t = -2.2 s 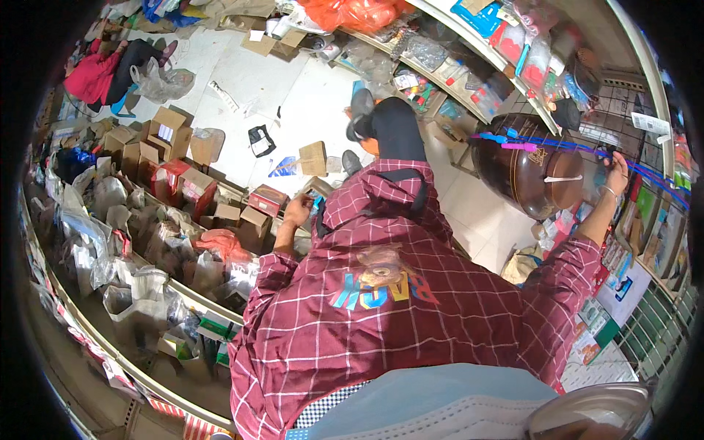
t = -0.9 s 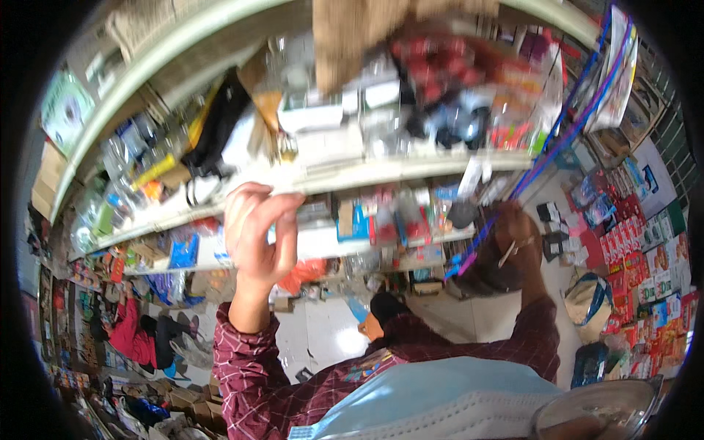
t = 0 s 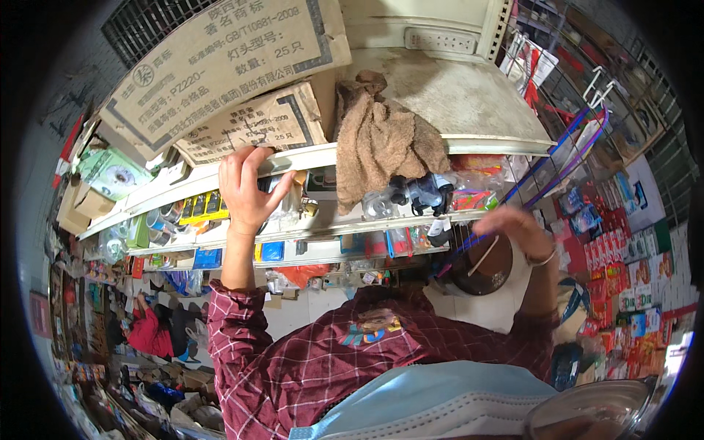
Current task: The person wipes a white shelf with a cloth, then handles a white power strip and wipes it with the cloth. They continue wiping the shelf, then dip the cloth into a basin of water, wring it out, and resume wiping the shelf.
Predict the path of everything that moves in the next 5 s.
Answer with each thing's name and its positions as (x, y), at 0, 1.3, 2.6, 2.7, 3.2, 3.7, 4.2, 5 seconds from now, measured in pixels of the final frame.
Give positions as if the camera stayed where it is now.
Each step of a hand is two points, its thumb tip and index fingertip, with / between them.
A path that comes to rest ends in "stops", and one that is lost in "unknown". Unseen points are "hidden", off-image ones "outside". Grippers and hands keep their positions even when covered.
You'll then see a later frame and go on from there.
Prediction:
brown cloth: (383, 141) (383, 141) (357, 168) (296, 191) (311, 246) (267, 329) (256, 304) (266, 316)
white power strip: (441, 41) (432, 38) (401, 253) (365, 252) (305, 271) (254, 286) (260, 330) (256, 323)
left hand: (286, 170)/(265, 150) (345, 194)/(346, 182) (261, 151)/(239, 117) (213, 209)/(198, 187) (287, 268)/(280, 262) (245, 340)/(245, 323) (246, 321)/(246, 313) (259, 316)/(261, 306)
right hand: (498, 226)/(484, 227) (471, 38)/(463, 30) (432, 247)/(429, 232) (394, 247)/(390, 232) (309, 275)/(295, 259) (285, 275)/(272, 261) (289, 321)/(267, 319) (290, 314)/(276, 302)

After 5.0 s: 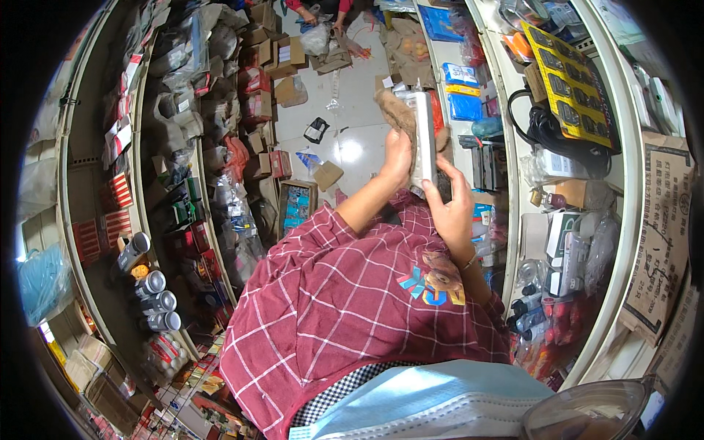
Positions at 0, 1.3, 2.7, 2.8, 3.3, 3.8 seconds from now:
brown cloth: (397, 113) (406, 144) (444, 154) (444, 155) (421, 139) (410, 156)
white power strip: (422, 141) (415, 131) (453, 193) (453, 194) (450, 190) (466, 187)
left hand: (413, 122)/(425, 123) (407, 135)/(431, 142) (441, 162)/(430, 153) (440, 163)/(430, 155) (409, 127)/(421, 133) (396, 131)/(424, 136)
right hand: (431, 180)/(446, 161) (434, 157)/(434, 152) (451, 202)/(454, 194) (455, 206)/(457, 199) (467, 216)/(470, 207) (484, 218)/(484, 207)

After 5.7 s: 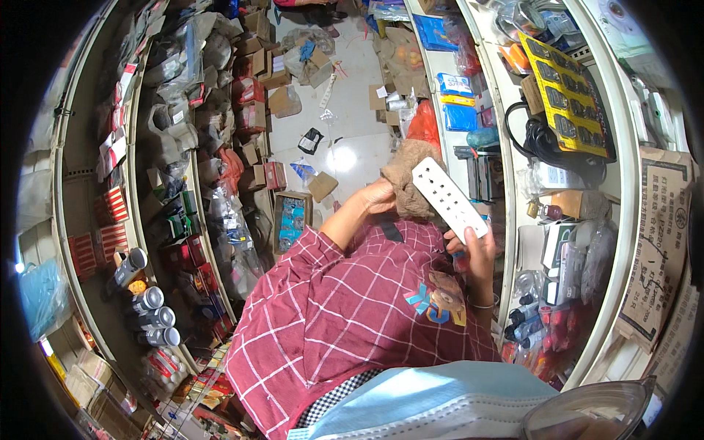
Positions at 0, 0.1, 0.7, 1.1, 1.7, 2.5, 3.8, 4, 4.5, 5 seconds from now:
brown cloth: (407, 176) (407, 174) (401, 153) (399, 144) (403, 88) (529, 237) (473, 90) (460, 80) (617, 109) (600, 84)
white power strip: (450, 200) (449, 198) (449, 195) (469, 190) (451, 180) (525, 303) (537, 197) (534, 188) hidden (668, 115)
left hand: (407, 172)/(420, 168) (411, 173)/(420, 168) (406, 171)/(410, 170) (387, 133)/(396, 128) (418, 108)/(403, 108) (523, 249)/(530, 235) (454, 178)/(490, 133) (473, 156)/(495, 115) unknown
right hand: (476, 225)/(472, 215) (468, 227)/(464, 217) (466, 224)/(457, 219) (478, 229)/(494, 215) (472, 228)/(477, 212) (510, 341)/(563, 325) (547, 251)/(599, 215) (551, 244)/(612, 212) (512, 264)/(529, 242) (515, 281)/(528, 263)

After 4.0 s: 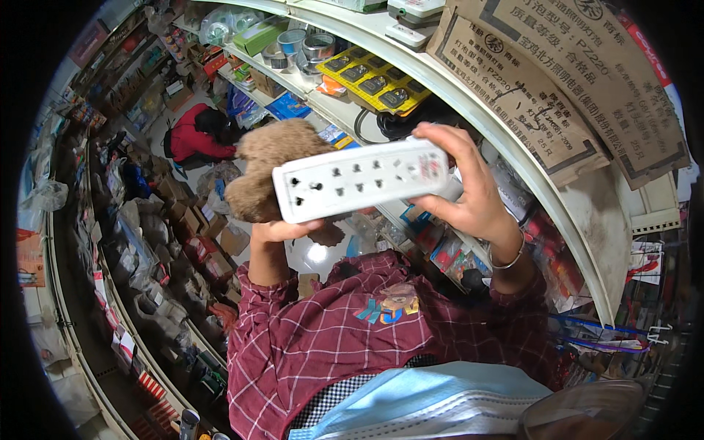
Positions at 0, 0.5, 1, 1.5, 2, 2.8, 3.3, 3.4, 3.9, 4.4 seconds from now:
brown cloth: (269, 163) (372, 56) (353, 55) (476, 213) (640, 272) (626, 221) (632, 301) (638, 331) (517, 412) (458, 382)
white power strip: (361, 179) outside outside hidden hidden hidden hidden hidden hidden hidden
left hand: (314, 199)/(314, 157) outside outside (469, 270)/(493, 232) (509, 144)/(512, 139) (516, 150)/(519, 142) (521, 148)/(522, 141) (522, 148)/(522, 141) (526, 146)/(522, 137) (533, 153)/(522, 133)
right hand: (418, 198)/(424, 128) (421, 236)/(417, 210) (445, 243)/(443, 222) (482, 240)/(477, 212) (673, 263)/(674, 243) (626, 233)/(626, 229) (635, 316)/(636, 302) (641, 347)/(646, 333) (526, 419)/(528, 414) (468, 390)/(475, 384)

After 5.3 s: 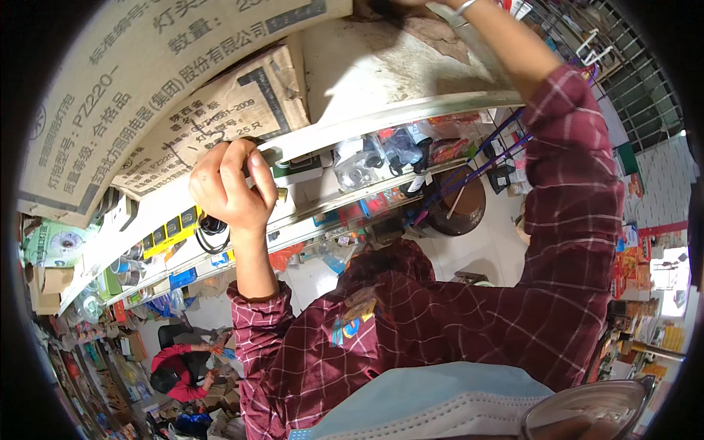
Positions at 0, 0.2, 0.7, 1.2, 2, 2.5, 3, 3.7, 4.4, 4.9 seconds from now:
brown cloth: (431, 30) (329, 29) (367, 83) (380, 58) (484, 56) (379, 49) (493, 60) (469, 38) (353, 36) (475, 12)
left hand: (250, 148)/(244, 141) (242, 152)/(237, 144) (239, 155)/(236, 147) (238, 153)/(231, 146) (244, 149)/(236, 140) (235, 154)/(231, 147) (240, 153)/(233, 147) (241, 156)/(235, 145) (237, 160)/(234, 153) (245, 151)/(242, 143)
right hand: outside (326, 32)/(306, 31) (380, 76)/(367, 92) (413, 63)/(403, 55) (520, 28)/(515, 21) (388, 48)/(356, 27) (520, 81)/(516, 73) (493, 65)/(475, 39) (387, 38)/(362, 31) outside

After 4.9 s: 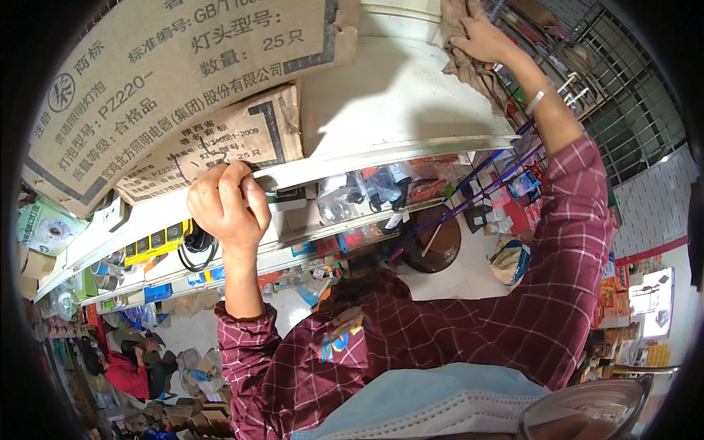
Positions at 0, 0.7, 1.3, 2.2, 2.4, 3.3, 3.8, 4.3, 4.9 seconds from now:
brown cloth: (468, 60) (475, 90) (464, 74) (447, 53) (406, 17) (434, 12) (355, 35) (433, 87) hidden
left hand: (246, 173)/(245, 165) (247, 177)/(242, 168) (248, 178)/(246, 167) (243, 179)/(239, 171) (234, 186)/(229, 176) (237, 187)/(236, 175) (241, 181)/(240, 169) (239, 180)/(234, 169) (246, 175)/(242, 165)
right hand: (458, 41)/(456, 25) (458, 76)/(455, 71) (349, 11)/(340, 1) (443, 45)/(438, 38) outside outside (391, 42)/(371, 33) (468, 96)/(446, 82) outside

